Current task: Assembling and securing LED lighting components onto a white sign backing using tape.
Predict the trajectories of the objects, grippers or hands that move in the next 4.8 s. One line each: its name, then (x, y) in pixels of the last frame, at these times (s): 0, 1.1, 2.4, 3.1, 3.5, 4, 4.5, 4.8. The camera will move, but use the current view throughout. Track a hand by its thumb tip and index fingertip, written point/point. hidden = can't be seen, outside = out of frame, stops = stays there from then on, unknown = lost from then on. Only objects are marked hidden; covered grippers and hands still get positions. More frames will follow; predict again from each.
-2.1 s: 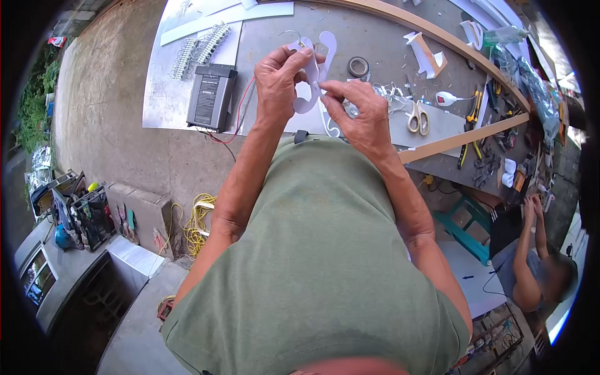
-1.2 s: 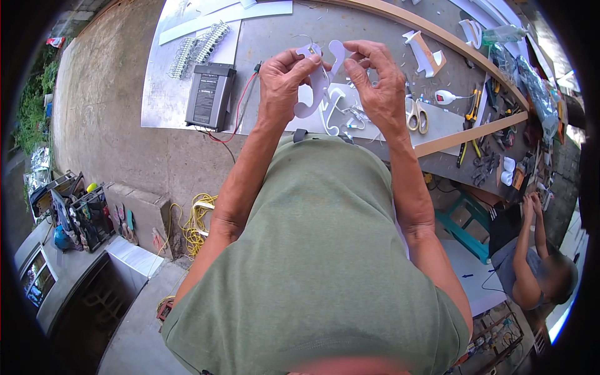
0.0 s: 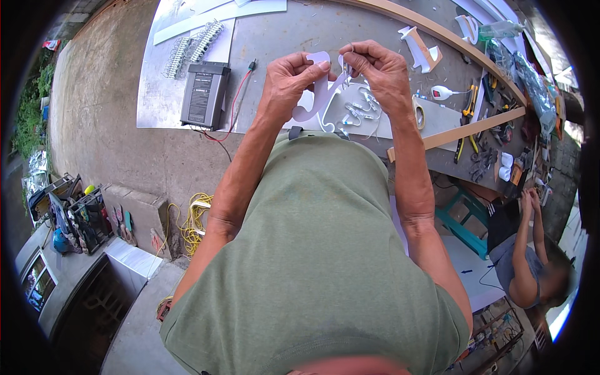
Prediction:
flat white letter-shaped sign backing: (322, 92) (307, 103) (315, 103) (316, 105) (316, 107) (315, 106) (312, 104) (313, 96)
short wired LED module string: (343, 75) (337, 90) (324, 81) (322, 81) (323, 82) (321, 82) (323, 79) (328, 86)
left hand: (325, 64)/(326, 64) (330, 84)/(327, 73) (321, 75)/(318, 67) (321, 76)/(318, 68) (322, 76)/(320, 69) (320, 76)/(319, 71) (319, 70)/(318, 66) (312, 64)/(312, 60)
right hand: (347, 56)/(342, 51) (333, 72)/(329, 66) (329, 81)/(326, 73) (327, 81)/(324, 75) (331, 83)/(327, 74) (331, 81)/(327, 73) (332, 84)/(330, 77) (334, 94)/(329, 84)

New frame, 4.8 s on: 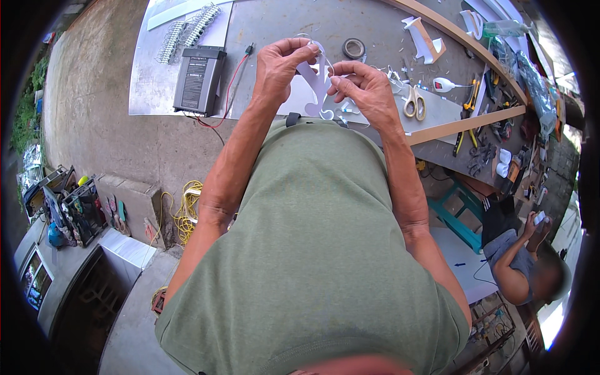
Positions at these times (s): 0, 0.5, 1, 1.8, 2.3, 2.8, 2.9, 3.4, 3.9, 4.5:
short wired LED module string: (329, 71) (324, 76) (326, 81) (329, 92) (331, 108) (324, 105) (325, 102) (337, 78) (337, 75) (334, 110)
left hand: (314, 48)/(313, 44) (312, 44)/(310, 42) (310, 42)/(305, 40) (311, 42)/(306, 39) (309, 38)/(306, 38) (306, 41)/(301, 38) (303, 40)/(301, 40) (312, 41)/(311, 39) (316, 46)/(315, 43) (318, 49)/(316, 45)
right hand: (335, 80)/(330, 70) (327, 90)/(328, 83) (330, 92)/(327, 85) (333, 100)/(331, 88) (332, 97)/(331, 84) (329, 101)/(325, 91) (329, 101)/(325, 89) (348, 66)/(340, 61) (338, 71)/(329, 63) (332, 83)/(330, 78)

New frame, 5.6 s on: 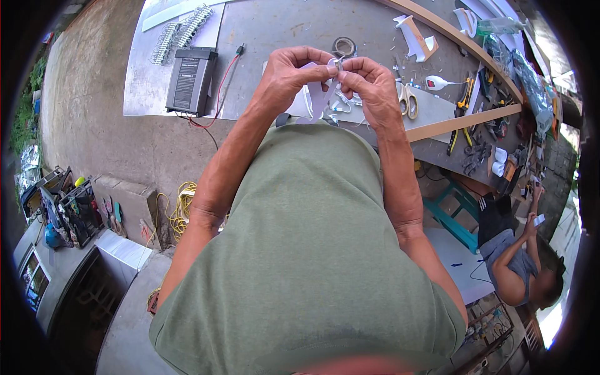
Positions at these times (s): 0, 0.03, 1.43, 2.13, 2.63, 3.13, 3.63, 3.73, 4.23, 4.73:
flat white letter-shaped sign backing: (318, 96) (318, 96) (349, 89) (341, 89) (341, 90) (337, 97) (342, 91) (344, 93) (335, 88) (324, 93)
short wired LED module string: (336, 94) (336, 94) (363, 88) (355, 91) (354, 92) (348, 89) (352, 94) (353, 94) (341, 85) (326, 95)
left hand: (332, 69)/(331, 63) (332, 70)/(331, 64) outside (313, 86)/(296, 74) (309, 87)/(289, 76) (340, 80)/(338, 66) (305, 78)/(291, 73) (310, 78)/(296, 72) (346, 93)/(337, 66) (324, 79)/(328, 84)
right hand: (339, 74)/(338, 69) (340, 74)/(339, 69) (372, 73)/(373, 69) (361, 75)/(360, 72) (357, 75)/(358, 73) (352, 76)/(352, 72) (358, 76)/(357, 69) (358, 75)/(357, 70) (340, 75)/(342, 60) (335, 83)/(335, 71)

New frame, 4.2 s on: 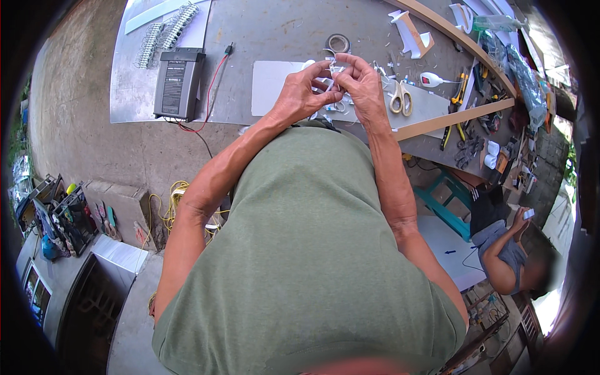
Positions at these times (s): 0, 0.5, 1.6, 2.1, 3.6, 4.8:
flat white letter-shaped sign backing: (330, 88) (318, 93) (337, 86) (316, 88) (317, 96) (317, 96)
short wired LED module string: (336, 84) (321, 95) (298, 95) (303, 75) (307, 76) (308, 76)
left hand: (342, 94)/(331, 64) (318, 78)/(322, 82) (288, 74)/(287, 72) (302, 66)/(299, 65) (304, 79)/(300, 74) (307, 78)/(299, 75)
right hand: (335, 74)/(337, 58) (329, 83)/(329, 69) (367, 78)/(358, 70) (345, 77)/(332, 73) (320, 67)/(322, 66) (321, 69)/(322, 68)

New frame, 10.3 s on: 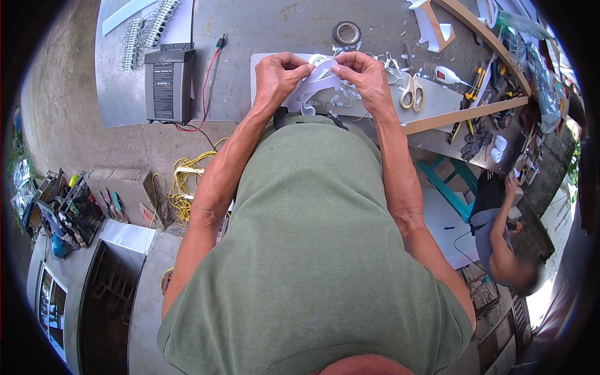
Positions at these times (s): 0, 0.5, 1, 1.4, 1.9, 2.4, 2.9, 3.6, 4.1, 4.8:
flat white letter-shaped sign backing: (315, 85) (317, 85) (319, 83) (317, 81) (319, 94) (326, 107) (325, 105) (324, 77) (326, 76) (328, 81)
short wired LED module string: (318, 64) (320, 63) (320, 63) (325, 64) (334, 84) (341, 93) (339, 94) (329, 73) (332, 73) (338, 77)
left hand: (310, 68)/(306, 66) (312, 69)/(307, 66) (311, 67)/(306, 65) (312, 68)/(307, 66) (322, 90)/(320, 89) (329, 103)/(327, 100) (325, 103)/(327, 101) (320, 86)/(313, 81) (322, 84)/(315, 79) (327, 85)/(318, 78)
right hand: (332, 69)/(334, 61) (338, 70)/(339, 66) (335, 68)/(335, 64) (337, 70)/(336, 66) (343, 83)/(344, 77) (350, 95)/(355, 90) (352, 93)/(355, 87) (351, 76)/(342, 65) (343, 79)/(343, 62) (349, 72)/(347, 70)

